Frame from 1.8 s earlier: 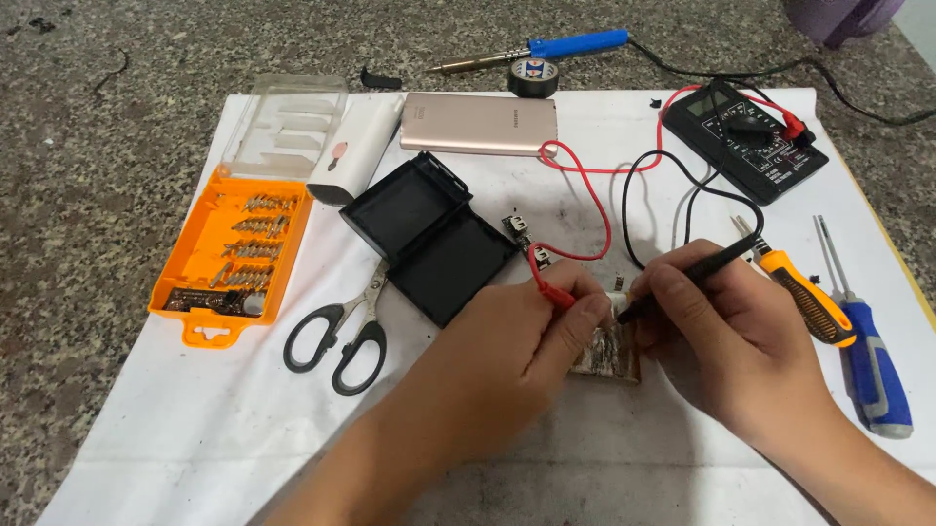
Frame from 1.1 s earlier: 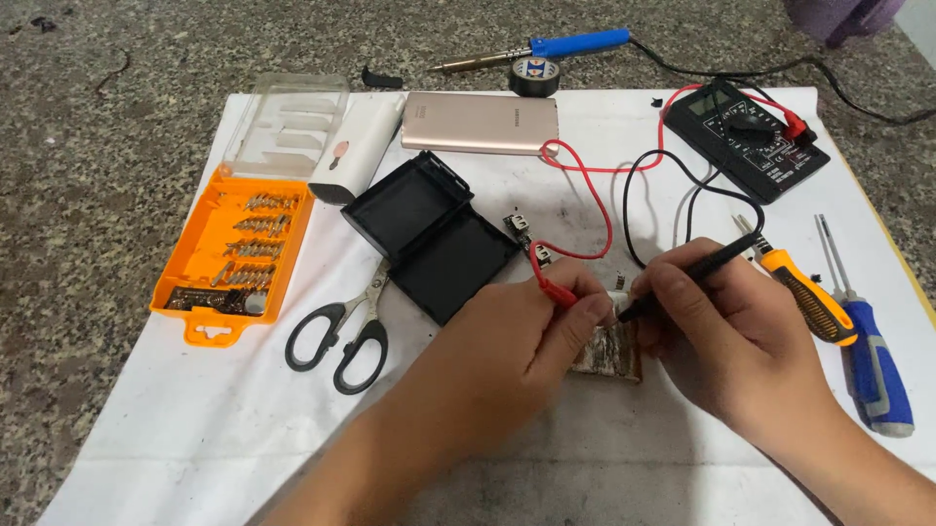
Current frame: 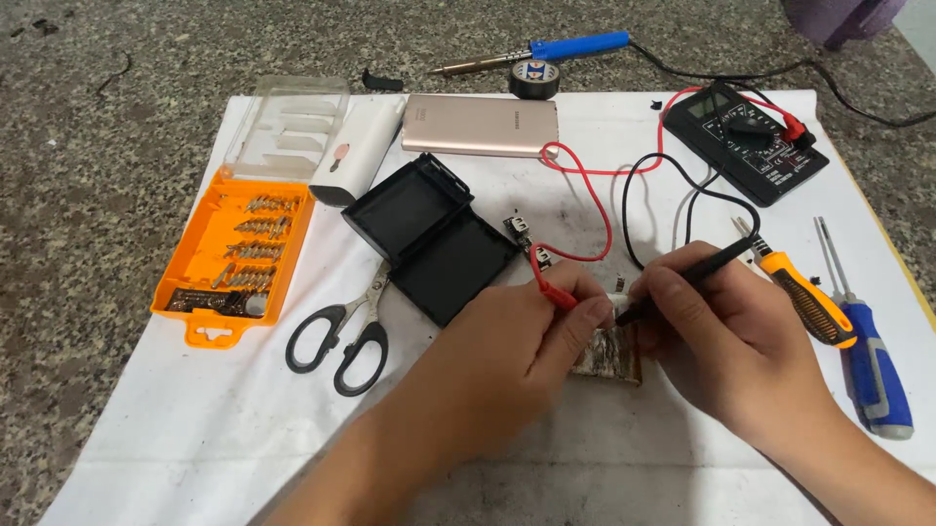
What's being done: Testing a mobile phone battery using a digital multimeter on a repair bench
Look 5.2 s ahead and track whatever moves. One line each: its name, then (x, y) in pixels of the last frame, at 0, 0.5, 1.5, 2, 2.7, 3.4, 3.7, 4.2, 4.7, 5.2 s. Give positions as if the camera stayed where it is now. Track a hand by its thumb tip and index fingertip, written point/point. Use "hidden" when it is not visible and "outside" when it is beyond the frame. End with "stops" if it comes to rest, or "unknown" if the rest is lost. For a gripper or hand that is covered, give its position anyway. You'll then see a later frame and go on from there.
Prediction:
left hand: (602, 308)/(590, 335) (605, 311)/(592, 336) (603, 309)/(588, 336) (604, 309)/(587, 335) (604, 306)/(590, 337) (602, 308)/(588, 338) (603, 309)/(594, 333) (604, 312)/(589, 340) (600, 300)/(588, 328) (596, 298)/(592, 314)

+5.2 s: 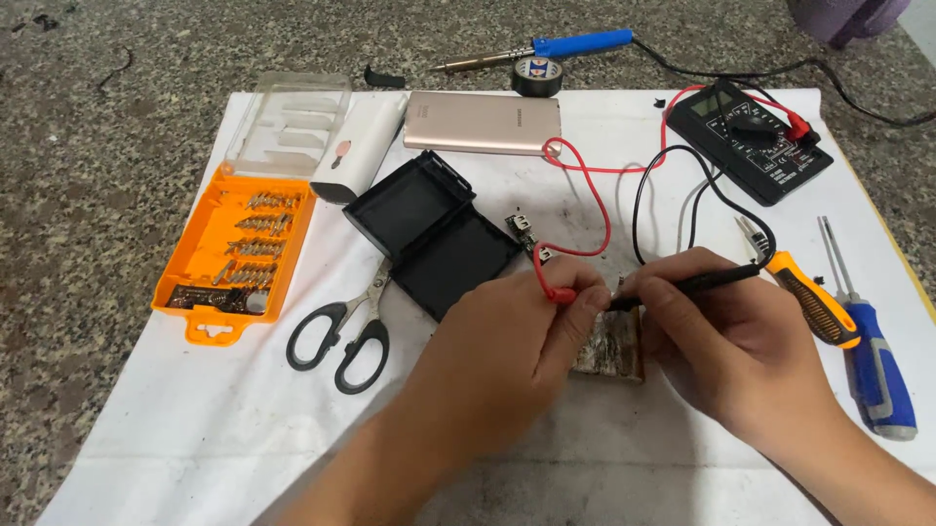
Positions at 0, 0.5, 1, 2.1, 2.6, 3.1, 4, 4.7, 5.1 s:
left hand: (600, 297)/(595, 313) (604, 298)/(603, 318) (599, 289)/(589, 324) (589, 285)/(584, 324) (588, 282)/(580, 327) (585, 283)/(582, 323) stops

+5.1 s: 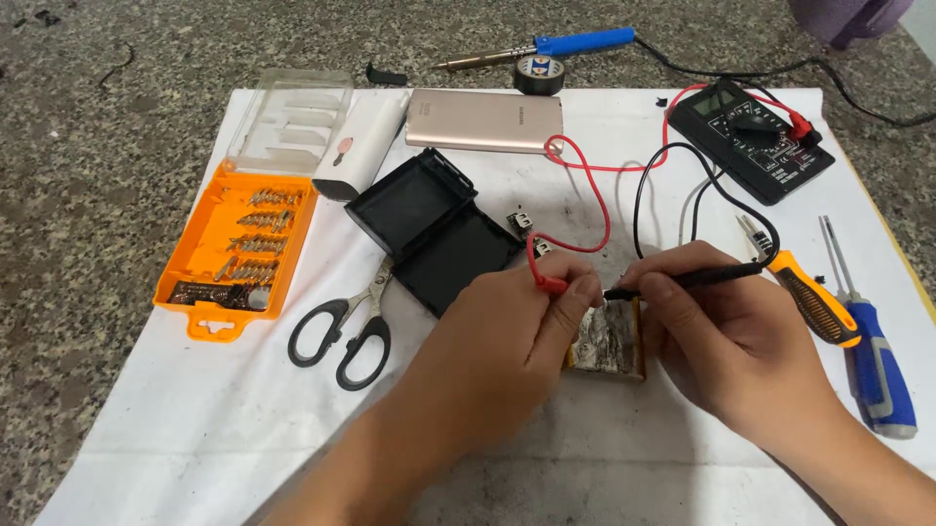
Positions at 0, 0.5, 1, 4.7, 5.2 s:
black multimeter probe: (687, 279) (690, 279) (688, 280) (715, 323) (715, 323)

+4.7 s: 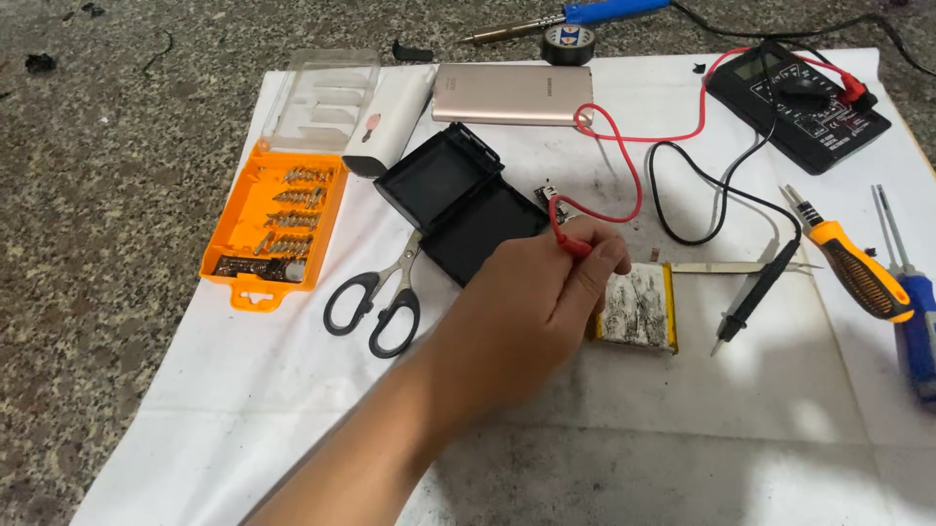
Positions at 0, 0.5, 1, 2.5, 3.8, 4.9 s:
black multimeter probe: (758, 292) (758, 292) (758, 292) (774, 239) (755, 258) (760, 271)

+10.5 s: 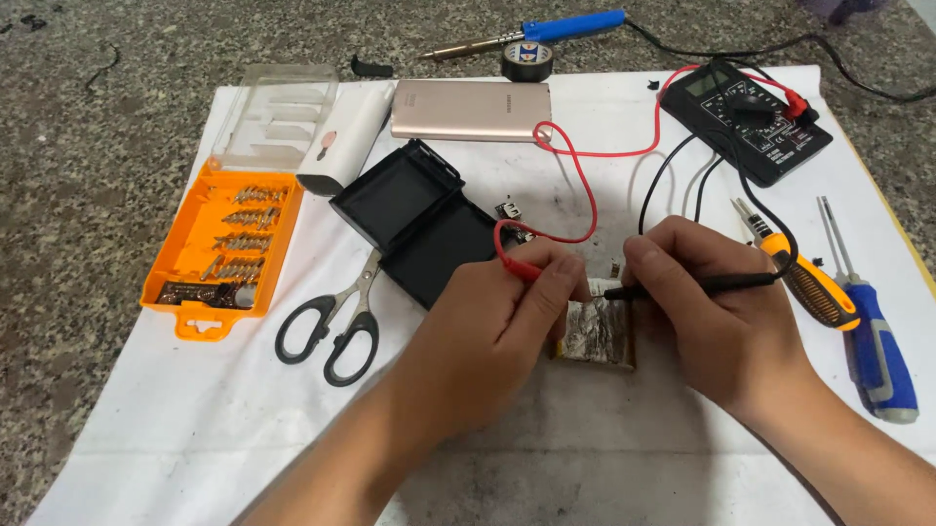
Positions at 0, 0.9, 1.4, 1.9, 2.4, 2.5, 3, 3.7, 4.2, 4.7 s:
black multimeter probe: (701, 285) (711, 283) (688, 288) (679, 295) (687, 293) (688, 294) (694, 289) (713, 279) (702, 288) (701, 288)
left hand: (572, 263)/(578, 311) (566, 259)/(574, 305) (567, 261)/(566, 309) (563, 259)/(559, 311) (564, 261)/(566, 314) (564, 260)/(562, 314) (565, 262)/(565, 311) stops
right hand: (636, 246)/(637, 295) (645, 243)/(650, 297) (620, 255)/(622, 289) (610, 269)/(608, 300) (623, 259)/(619, 298) (623, 257)/(620, 299) (628, 257)/(618, 288) (640, 243)/(638, 288) (632, 253)/(626, 289) (629, 254)/(624, 291)

